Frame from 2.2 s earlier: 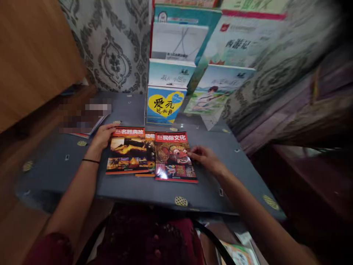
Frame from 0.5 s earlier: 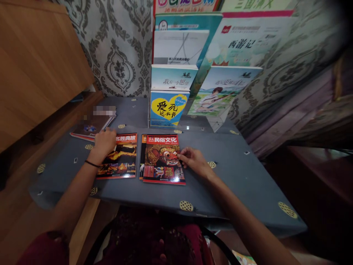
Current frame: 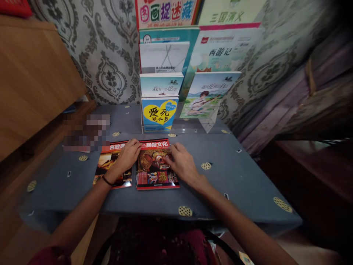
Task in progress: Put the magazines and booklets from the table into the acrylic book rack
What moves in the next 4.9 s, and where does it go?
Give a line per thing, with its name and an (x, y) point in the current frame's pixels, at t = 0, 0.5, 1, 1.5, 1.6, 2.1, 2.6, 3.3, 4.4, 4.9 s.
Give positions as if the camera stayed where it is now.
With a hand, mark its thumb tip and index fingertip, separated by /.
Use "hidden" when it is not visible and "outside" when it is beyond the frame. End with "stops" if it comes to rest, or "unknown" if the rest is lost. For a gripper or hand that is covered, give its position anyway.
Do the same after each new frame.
left hand: (141, 147)/(144, 147) (139, 150)/(144, 149) (139, 150)/(145, 148) (142, 149)/(146, 144) (142, 149)/(146, 145) (146, 149)/(148, 143) (151, 145)/(150, 147) (166, 155)/(171, 149) (170, 173)/(177, 168) (170, 184)/(179, 179)
right hand: (165, 156)/(164, 152) (136, 158)/(137, 143) (137, 157)/(140, 143) (142, 154)/(145, 145) (143, 153)/(147, 144) (152, 151)/(152, 144) (158, 150)/(158, 142) (172, 138)/(164, 135) (168, 144)/(162, 138) (168, 144)/(162, 139)

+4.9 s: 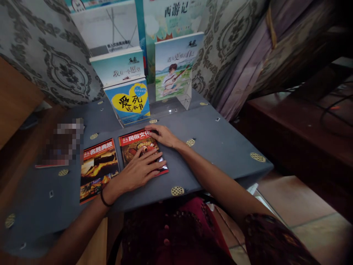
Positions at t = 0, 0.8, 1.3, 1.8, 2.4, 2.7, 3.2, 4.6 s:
red folk culture magazine with mask cover (民俗文化): (142, 155) (142, 155) (140, 154) (130, 145) (141, 157) stops
left hand: (158, 172)/(167, 164) (158, 179)/(168, 170) (148, 174)/(153, 163) (88, 139)/(98, 143) (135, 158)/(135, 145) (147, 160)/(142, 146) (141, 159)/(137, 147) (127, 159)/(123, 149)
right hand: (150, 133)/(143, 129) (149, 134)/(143, 130) (146, 131)/(142, 133) (155, 120)/(147, 119) (146, 138)/(147, 136) (149, 137)/(148, 136) (139, 150)/(133, 150) (154, 144)/(149, 138)

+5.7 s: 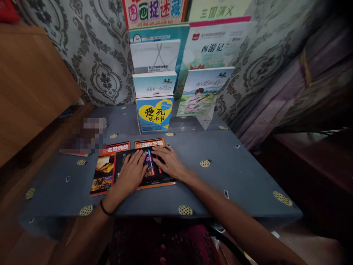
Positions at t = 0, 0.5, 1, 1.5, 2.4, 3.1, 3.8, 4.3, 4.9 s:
red folk culture magazine with mask cover (民俗文化): (143, 166) (141, 166) (141, 166) (141, 166) (141, 166) (141, 166) (141, 166) (141, 166) (138, 154)
left hand: (146, 164)/(146, 154) (157, 172)/(162, 163) (157, 182)/(165, 173) (137, 189)/(142, 176) (116, 178)/(120, 178) (115, 169)/(124, 157) (142, 181)/(144, 166) (136, 180)/(145, 168) (126, 162)/(134, 161)
right hand: (153, 158)/(149, 153) (160, 153)/(154, 151) (158, 157)/(153, 151) (157, 160)/(153, 151) (124, 185)/(115, 184) (126, 172)/(125, 159) (147, 159)/(147, 147) (143, 160)/(140, 152) (154, 138)/(147, 152)

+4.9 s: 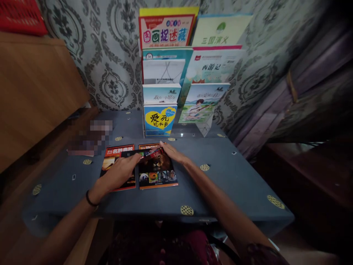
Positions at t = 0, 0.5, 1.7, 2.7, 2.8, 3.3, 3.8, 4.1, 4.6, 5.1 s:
red folk culture magazine with mask cover (民俗文化): (143, 155) (143, 145) (156, 142) (164, 141) (165, 141) (194, 136) (194, 138) (194, 137) (194, 137) (205, 124)
left hand: (133, 162)/(140, 162) (128, 146)/(132, 148) (142, 147)/(141, 150) (150, 143)/(150, 145) (151, 143)/(151, 144) (177, 139)/(180, 138) (176, 145)/(180, 141) (177, 144)/(180, 139) (179, 143)/(181, 134) (187, 130)/(190, 119)
right hand: (160, 141)/(152, 154) (156, 148)/(156, 143) (173, 144)/(170, 144) (180, 144)/(174, 140) (180, 143)/(175, 140) (208, 138)/(204, 136) (208, 140)/(204, 137) (209, 139)/(205, 137) (209, 139)/(208, 133) (220, 128)/(219, 122)

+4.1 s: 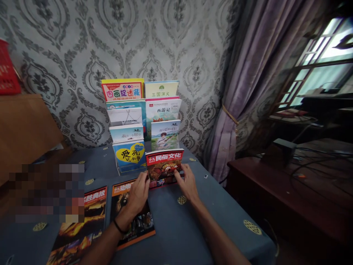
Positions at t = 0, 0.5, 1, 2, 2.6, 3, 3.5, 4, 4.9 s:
red folk culture magazine with mask cover (民俗文化): (164, 169) (164, 168) (169, 155) (169, 127) (166, 131) (165, 135) stops
left hand: (148, 179)/(150, 173) (149, 177)/(150, 167) (153, 164)/(154, 152) (153, 136)/(154, 130) (151, 136)/(153, 131) (151, 139)/(151, 134) unknown
right hand: (175, 169)/(173, 167) (175, 169)/(174, 162) (180, 158)/(180, 152) (179, 130)/(178, 127) (177, 136)/(175, 130) (177, 137)/(173, 133) stops

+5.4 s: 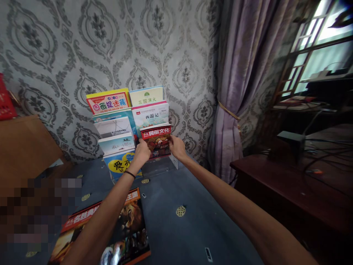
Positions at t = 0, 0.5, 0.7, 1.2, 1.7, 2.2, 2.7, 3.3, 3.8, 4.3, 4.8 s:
right hand: (171, 141)/(167, 139) (171, 143)/(168, 139) (172, 144)/(168, 140) (172, 145)/(169, 139) (152, 196)/(146, 196) (118, 222)/(112, 214) (110, 222)/(111, 206) (125, 212)/(126, 197) (104, 238)/(100, 226) (122, 228)/(118, 213) (142, 199)/(136, 193)

